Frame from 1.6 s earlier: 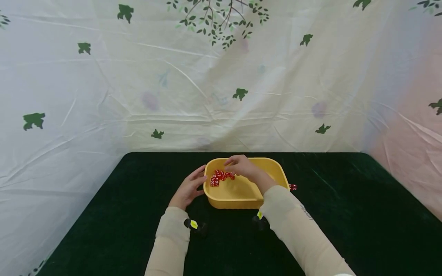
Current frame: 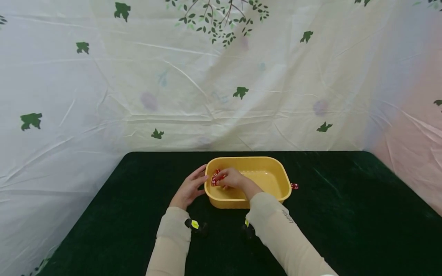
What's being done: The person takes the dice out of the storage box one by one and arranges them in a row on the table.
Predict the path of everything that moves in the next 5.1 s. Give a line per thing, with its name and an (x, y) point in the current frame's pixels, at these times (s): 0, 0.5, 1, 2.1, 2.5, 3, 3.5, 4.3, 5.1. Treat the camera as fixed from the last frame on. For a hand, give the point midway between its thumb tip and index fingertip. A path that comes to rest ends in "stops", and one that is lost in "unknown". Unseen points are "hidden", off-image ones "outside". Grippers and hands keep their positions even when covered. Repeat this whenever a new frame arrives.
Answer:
red die with white dots: (218, 183) (220, 182) (222, 183) (223, 175) (230, 164) (248, 155) (269, 151) (295, 164) (301, 181)
right hand: (216, 181) (219, 181) (221, 183) (222, 175) (230, 166) (248, 155) (269, 152) (295, 164) (300, 180)

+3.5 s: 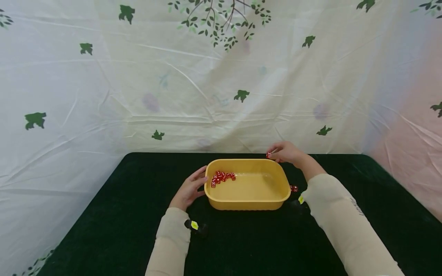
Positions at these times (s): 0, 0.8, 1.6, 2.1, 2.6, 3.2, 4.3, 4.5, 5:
red die with white dots: (269, 155) (294, 169) (300, 185) (299, 188) stops
right hand: (268, 155) (294, 168) (299, 184) (298, 187) (298, 188) (302, 184) (280, 156) (270, 155) (248, 156)

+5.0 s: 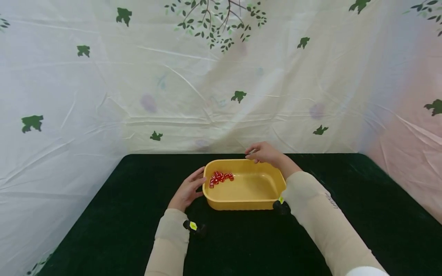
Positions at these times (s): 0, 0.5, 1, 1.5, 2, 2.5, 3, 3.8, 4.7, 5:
red die with white dots: (211, 186) (211, 186) (211, 186) (211, 186) (212, 186) (213, 188) (214, 188) (227, 175) (256, 162) (268, 159)
right hand: (246, 156) (227, 165) (217, 174) (210, 181) (210, 185) (212, 188) (214, 191) (227, 176) (255, 163) (267, 160)

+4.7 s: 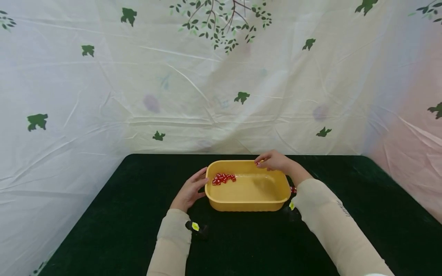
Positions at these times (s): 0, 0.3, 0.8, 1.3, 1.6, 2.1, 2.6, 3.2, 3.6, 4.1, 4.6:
red die with white dots: (258, 163) (270, 161) (291, 162) (302, 170) (305, 176) (308, 184) (305, 189) stops
right hand: (257, 164) (269, 162) (290, 162) (301, 168) (303, 174) (306, 182) (303, 187) (302, 189) (302, 188) (309, 178) (306, 162)

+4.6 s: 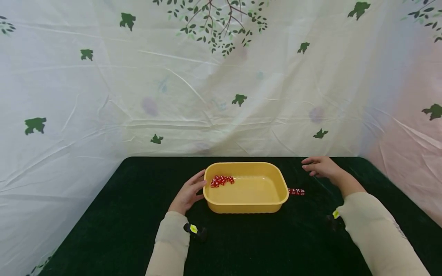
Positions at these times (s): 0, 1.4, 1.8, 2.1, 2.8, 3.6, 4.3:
right hand: (303, 164) (254, 156) (242, 166) (236, 170) (232, 175) (230, 178) (229, 186)

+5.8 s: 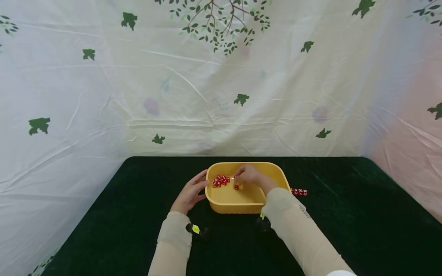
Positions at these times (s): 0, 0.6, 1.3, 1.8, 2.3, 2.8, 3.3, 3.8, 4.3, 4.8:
red die with white dots: (235, 178) (246, 169) (278, 160) (298, 164) (309, 175) (310, 187) (310, 191) stops
right hand: (235, 180) (245, 170) (276, 161) (297, 165) (307, 175) (309, 186) (309, 191) (308, 192) (307, 192) (311, 187)

